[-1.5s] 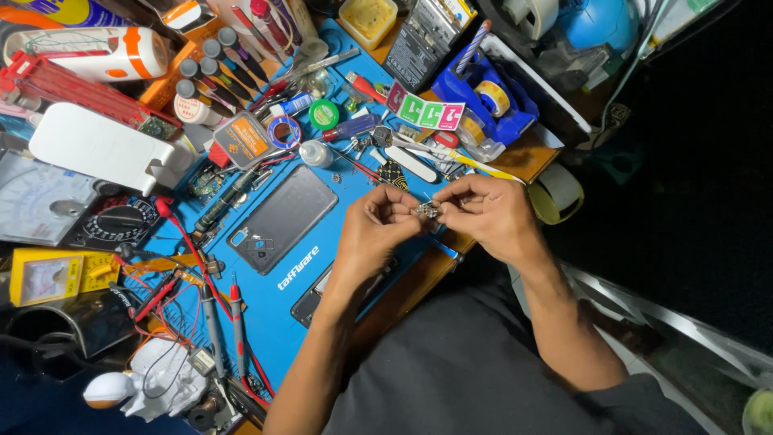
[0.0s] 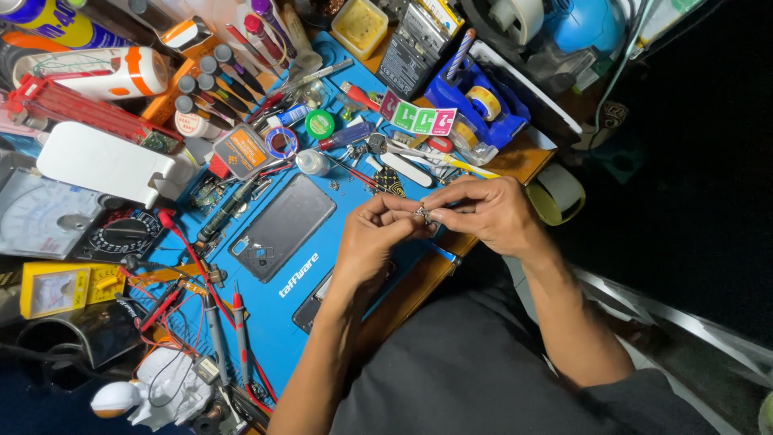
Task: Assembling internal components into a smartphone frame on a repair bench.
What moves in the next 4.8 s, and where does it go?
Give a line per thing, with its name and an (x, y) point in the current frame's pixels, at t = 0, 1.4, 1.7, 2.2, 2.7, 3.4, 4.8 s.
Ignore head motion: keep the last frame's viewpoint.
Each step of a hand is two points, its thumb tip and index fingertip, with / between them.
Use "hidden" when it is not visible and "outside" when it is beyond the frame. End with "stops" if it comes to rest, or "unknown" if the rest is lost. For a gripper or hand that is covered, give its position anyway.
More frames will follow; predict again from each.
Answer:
left hand: (423, 222)/(422, 204) (407, 213)/(402, 198) (420, 211)/(411, 197) (427, 220)/(423, 209) (439, 224)/(428, 205) (406, 213)/(401, 203) (438, 240)/(428, 217)
right hand: (430, 217)/(427, 202) (428, 231)/(427, 195) (423, 219)/(424, 194) (438, 221)/(440, 206) (437, 223)/(439, 207) (440, 205)/(441, 192) (429, 230)/(431, 211)

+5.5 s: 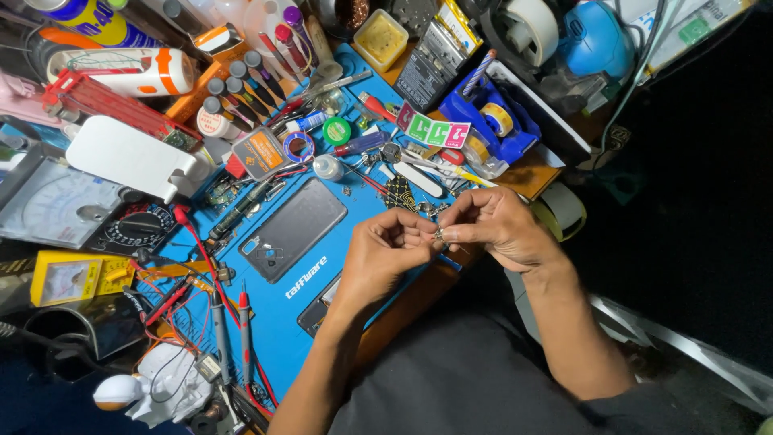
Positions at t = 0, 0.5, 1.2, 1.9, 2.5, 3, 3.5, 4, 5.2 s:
small round metal component: (438, 236) (439, 240) (422, 215) (432, 239) (404, 221) (429, 224) (438, 229) (444, 218) (445, 227)
left hand: (443, 247)/(436, 229) (436, 252)/(434, 228) (419, 232)/(409, 206) (426, 251)/(427, 228) (405, 231)/(398, 215) (430, 236)/(425, 209) (441, 239)/(433, 225) (434, 220)/(432, 213) (447, 231)/(443, 221)
right hand: (442, 237)/(442, 221) (442, 241)/(442, 230) (438, 218)/(434, 207) (440, 243)/(439, 230) (447, 211)/(442, 201) (435, 238)/(431, 209) (441, 239)/(439, 223) (456, 216)/(447, 213) (444, 238)/(450, 219)

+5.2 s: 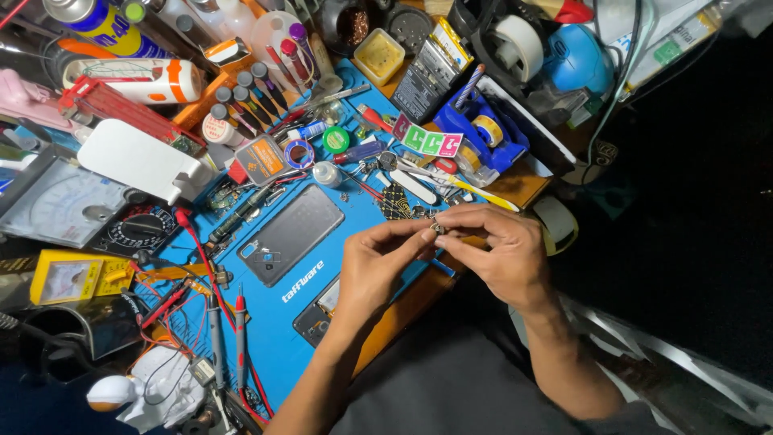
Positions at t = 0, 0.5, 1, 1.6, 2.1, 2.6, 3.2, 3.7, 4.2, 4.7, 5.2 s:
small round metal component: (436, 228) (421, 230) (419, 222) (425, 212) (425, 215) (405, 220) (420, 218) (432, 224) (428, 228) (433, 226) (436, 229)
left hand: (438, 232)/(435, 224) (421, 235)/(421, 229) (422, 225)/(415, 216) (430, 215)/(424, 215) (427, 216)/(424, 218) (402, 220)/(397, 221) (414, 225)/(406, 213) (427, 232)/(428, 219) (428, 231)/(428, 222) (432, 234)/(426, 221) (437, 237)/(433, 232)
right hand: (436, 240)/(440, 221) (425, 239)/(425, 225) (426, 223)/(426, 216) (433, 213)/(426, 207) (434, 219)/(429, 221) (441, 218)/(434, 215) (440, 222)/(434, 214) (437, 226)/(439, 207) (436, 231)/(432, 224) (436, 229)/(438, 222) (441, 224)/(440, 225)

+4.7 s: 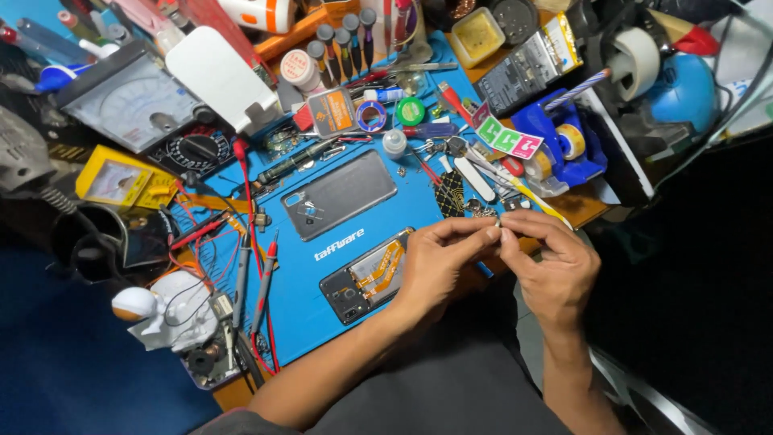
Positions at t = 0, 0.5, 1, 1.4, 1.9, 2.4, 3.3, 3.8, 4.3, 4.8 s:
small round metal component: (498, 224) (501, 228) (488, 223) (445, 206) (426, 252) (429, 256) (455, 226) (468, 227) (467, 236) (486, 239)
red-handled metal tweezers: (428, 170) (428, 170) (428, 170) (428, 170) (428, 170) (431, 174) (558, 229) (534, 262) (539, 264) (548, 235)
left hand: (496, 231)/(490, 217) (503, 236)/(496, 230) (483, 221)/(484, 223) (440, 206)/(445, 204) (427, 256)/(428, 243) (429, 259)/(432, 241) (452, 227)/(457, 208) (471, 235)/(466, 212) (469, 241)/(469, 220) (471, 250)/(474, 230)
right hand: (499, 228)/(504, 221) (506, 224)/(506, 225) (517, 225)/(519, 230) (506, 217)/(506, 215) (488, 198)/(486, 195) (446, 191)/(447, 182) (519, 231)/(543, 217) (492, 248)/(508, 246) (495, 251)/(508, 253) (526, 236)/(532, 229)

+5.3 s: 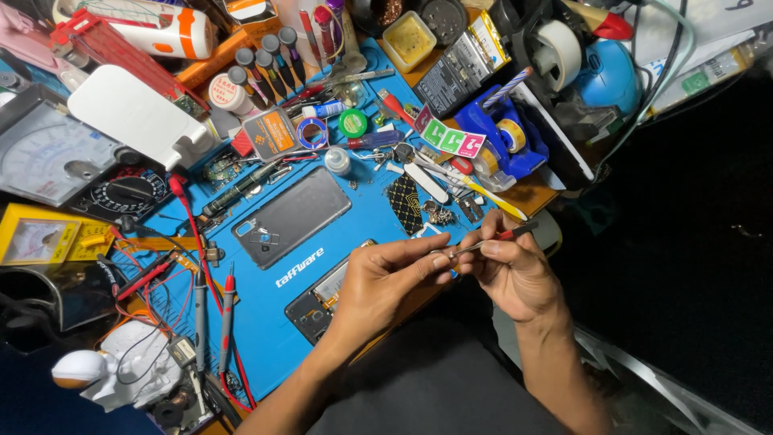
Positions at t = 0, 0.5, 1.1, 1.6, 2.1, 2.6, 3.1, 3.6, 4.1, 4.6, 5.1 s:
small round metal component: (451, 254) (419, 229) (415, 241) (425, 255) (434, 259) (432, 258) (432, 260) hidden hidden hidden hidden
red-handled metal tweezers: (502, 237) (509, 225) (486, 259) (497, 263) (497, 238) (500, 245) (496, 240) (494, 221) (460, 224) (478, 216) (479, 225)
clump of small metal screws and parts: (438, 214) (438, 214) (438, 214) (438, 214) (438, 214) (438, 214) (438, 214) (438, 214) (450, 210) (463, 205) (465, 208)
left hand: (452, 261)/(452, 235) (414, 236)/(409, 217) (400, 252)/(422, 227) (417, 258)/(432, 241) (433, 260)/(446, 247) (426, 255)/(442, 240) (431, 263)/(446, 247) (394, 246)/(397, 233) (372, 240)/(375, 222) (361, 235)/(364, 221) (355, 233)/(358, 220)
right hand: (485, 245)/(487, 236) (480, 219)/(489, 212) (437, 260)/(443, 252) (453, 267)/(457, 262) (464, 254)/(472, 245) (466, 257)/(471, 248) (465, 251)/(470, 243) (466, 219)/(471, 210) (441, 231)/(420, 199) (454, 217)/(448, 196) (456, 216)/(451, 191)

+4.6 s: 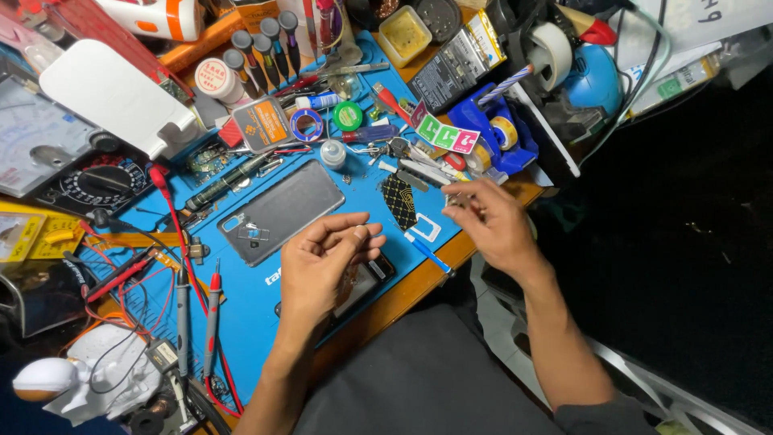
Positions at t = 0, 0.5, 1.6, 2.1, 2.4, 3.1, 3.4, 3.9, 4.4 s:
red-handled metal tweezers: (475, 211) (477, 220) (508, 218) (449, 222) (434, 220) (490, 237) (457, 261) (457, 250) (459, 252)
opened black smartphone: (338, 290) (338, 290) (338, 290) (338, 290) (338, 290) (338, 290) (338, 290) (338, 290) (318, 299)
left hand: (363, 229)/(364, 216) (356, 228)/(358, 214) (325, 245)/(322, 232) (318, 249)/(316, 238) (315, 247)/(313, 236) (342, 243)/(344, 231) (381, 224)/(386, 221) (395, 258)/(368, 239) (389, 234)/(385, 225)
right hand: (450, 212)/(445, 191) (453, 211)/(448, 186) (483, 214)/(470, 202) (439, 219)/(432, 214) (436, 216)/(429, 215) (455, 236)/(461, 230) (431, 264)/(439, 257) (441, 258)/(440, 251) (435, 256)/(438, 248)

